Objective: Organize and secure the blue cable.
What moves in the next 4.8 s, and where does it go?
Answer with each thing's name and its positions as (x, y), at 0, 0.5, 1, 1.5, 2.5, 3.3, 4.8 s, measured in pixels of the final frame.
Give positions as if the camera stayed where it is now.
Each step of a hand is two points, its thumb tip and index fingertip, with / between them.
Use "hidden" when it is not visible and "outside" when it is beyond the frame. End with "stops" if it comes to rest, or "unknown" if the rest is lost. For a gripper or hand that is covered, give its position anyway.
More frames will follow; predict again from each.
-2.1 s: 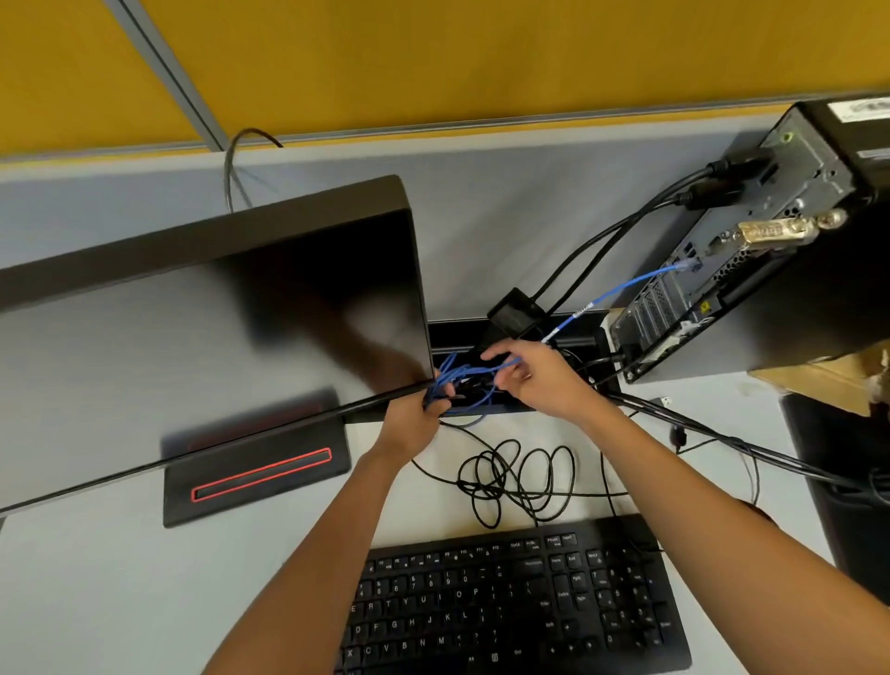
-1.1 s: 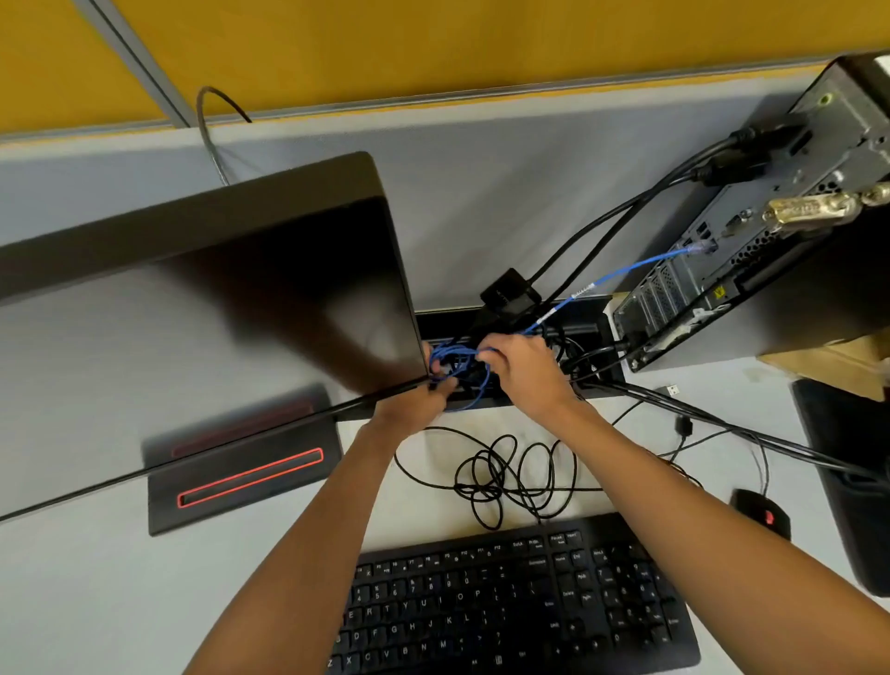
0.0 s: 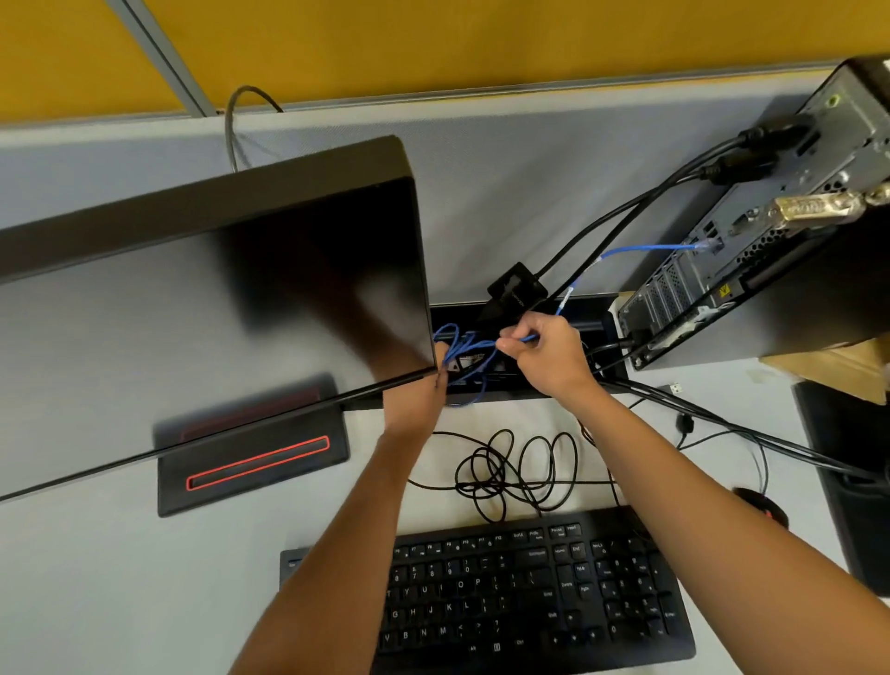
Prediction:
blue ethernet cable: (473, 348) (475, 356) (452, 373) (456, 366) (442, 375) (528, 359) (557, 340)
left hand: (441, 362)/(442, 355) (440, 357)/(437, 367) (455, 384)/(440, 370) (421, 369)/(418, 373) (419, 382)/(413, 393) (404, 383)/(391, 378) (440, 386)/(455, 391)
right hand: (501, 342)/(514, 348) (513, 369)/(513, 329) (451, 398)/(451, 369) (466, 361)/(462, 344) (452, 375)/(445, 369) (457, 386)/(450, 369) (506, 375)/(474, 373)

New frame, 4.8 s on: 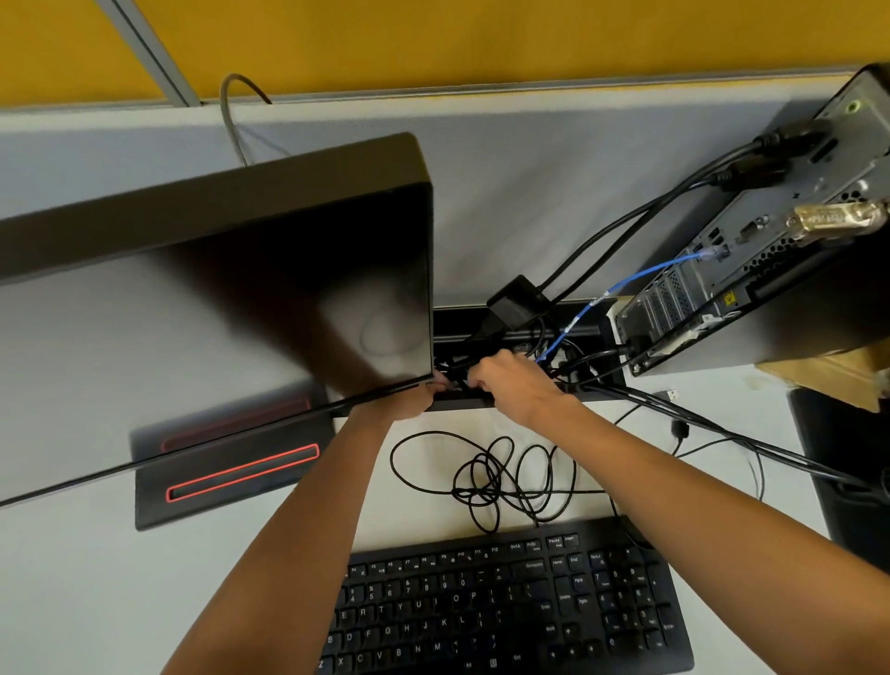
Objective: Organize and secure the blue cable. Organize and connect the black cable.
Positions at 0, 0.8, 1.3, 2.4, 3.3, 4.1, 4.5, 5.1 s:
blue ethernet cable: (553, 345) (553, 345) (543, 340) (535, 372) (619, 441) stops
black keyboard USB cable: (489, 479) (489, 479) (489, 479) (493, 477) (587, 383) (601, 398) (606, 360) (594, 325)
left hand: (434, 391)/(448, 397) (438, 382)/(438, 368) (446, 402)/(446, 394) (476, 405)/(472, 402) (544, 405)/(540, 396) (605, 345)/(625, 359) (608, 330)/(609, 332) (559, 323)/(515, 250)
right hand: (501, 381)/(469, 379) (481, 386)/(459, 388) (470, 380)/(453, 383) (555, 508)/(529, 480) (695, 388)/(694, 401) (634, 394)/(636, 383) (622, 375)/(621, 350) (680, 353)/(718, 424)

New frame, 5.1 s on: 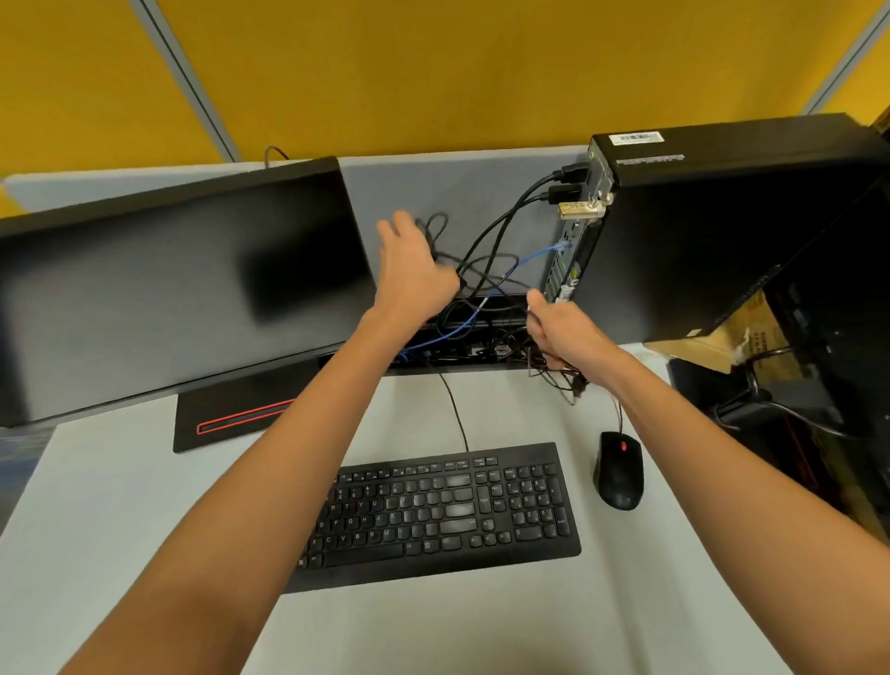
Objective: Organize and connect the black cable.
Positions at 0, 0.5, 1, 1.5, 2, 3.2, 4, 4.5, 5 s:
black keyboard USB cable: (473, 278) (408, 388) (469, 316) (493, 387) (501, 342) (482, 385) (489, 379) (459, 361) (469, 380)
left hand: (445, 271)/(421, 232) (430, 252)/(414, 297) (462, 220)/(479, 245) (449, 329)/(455, 313) (417, 305)/(431, 318) (487, 363)/(479, 371) (492, 371)/(481, 359) (403, 345)/(406, 335) (453, 351)/(449, 358)
right hand: (523, 294)/(542, 331) (578, 272)/(609, 293) (448, 341)/(447, 346) (492, 352)/(493, 364) (569, 334)/(549, 339) (484, 370)/(497, 366) (489, 347)/(498, 360) (590, 356)/(602, 378) (470, 363)/(473, 370)

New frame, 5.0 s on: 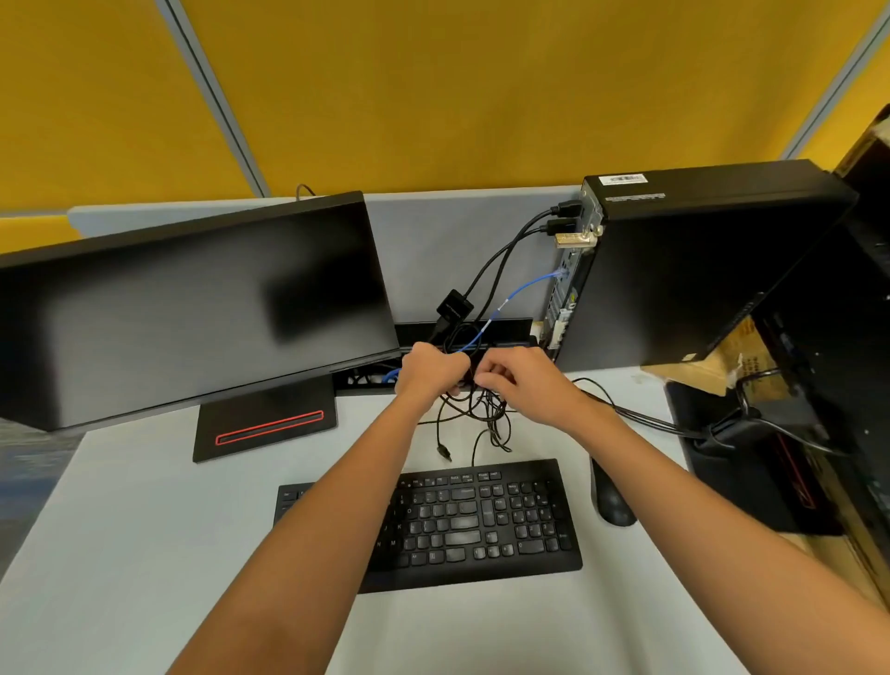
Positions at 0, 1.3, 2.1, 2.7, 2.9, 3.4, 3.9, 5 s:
black keyboard USB cable: (474, 395) (481, 388) (485, 339) (515, 259) (508, 299) (507, 365) (508, 353) (493, 334)
left hand: (459, 366)/(456, 374) (435, 382)/(448, 380) (450, 314)/(443, 330) (523, 273)/(518, 260) (455, 309)/(475, 312) (517, 380)/(514, 388) (462, 373)/(466, 352) (476, 340)/(478, 315)
right hand: (475, 376)/(478, 383) (578, 359)/(579, 356) (557, 341)/(566, 343) (532, 261)/(523, 255) (556, 313)/(547, 315) (514, 340)/(527, 352) (556, 354)/(572, 358) (539, 336)/(524, 334)

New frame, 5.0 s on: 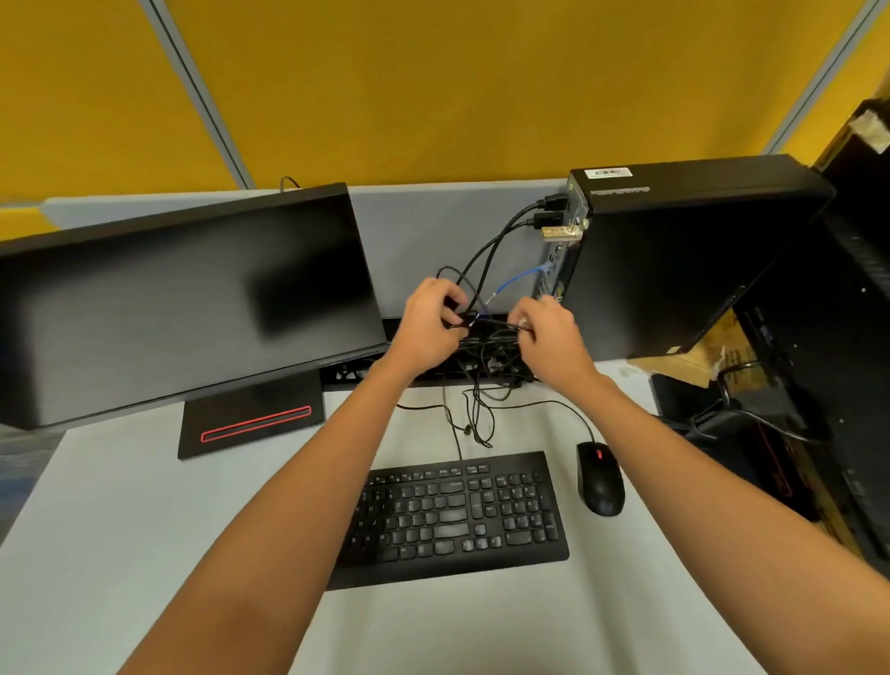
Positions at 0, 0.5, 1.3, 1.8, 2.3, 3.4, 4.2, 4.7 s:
black keyboard USB cable: (480, 327) (478, 336) (468, 327) (471, 369) (483, 346) (483, 356) (486, 333) (501, 376)
left hand: (463, 334)/(465, 308) (473, 312)/(449, 324) (391, 344)/(394, 359) (421, 304)/(427, 301) (420, 352)/(427, 348) (448, 344)/(454, 352) (354, 369)/(364, 373) (503, 367)/(500, 366)
right hand: (526, 329)/(511, 327) (504, 343)/(486, 296) (591, 324)/(585, 324) (478, 350)/(474, 354) (536, 315)/(535, 330) (518, 319)/(511, 342) (619, 282)/(599, 297) (520, 287)/(512, 309)

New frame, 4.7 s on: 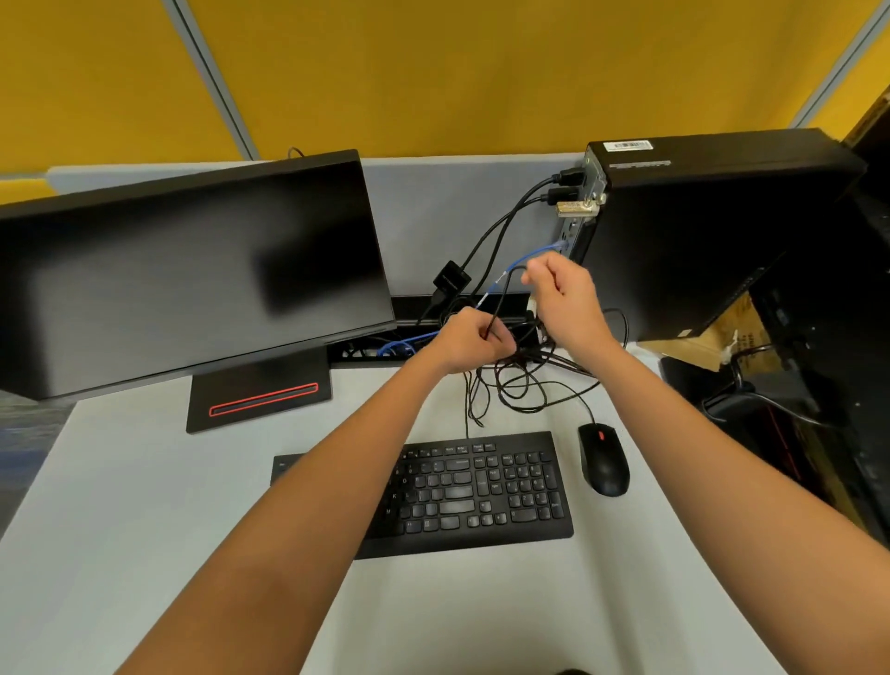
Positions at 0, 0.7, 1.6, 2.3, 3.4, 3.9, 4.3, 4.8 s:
black keyboard USB cable: (512, 355) (489, 331) (496, 312) (500, 345) (495, 302) (462, 254) (464, 304) (479, 281)
left hand: (513, 346)/(510, 345) (490, 324)/(488, 337) (492, 325)/(479, 325) (509, 335)/(489, 292) (485, 209)/(492, 253) (431, 29)/(398, 39) (474, 192)/(472, 205) (464, 309)/(491, 265)
right hand: (533, 264)/(525, 286) (489, 327)/(481, 348) (500, 306)/(503, 308) (533, 323)/(537, 325) (561, 278)/(567, 277) (624, 350)/(631, 347) (521, 315)/(517, 331) (505, 287)/(489, 294)

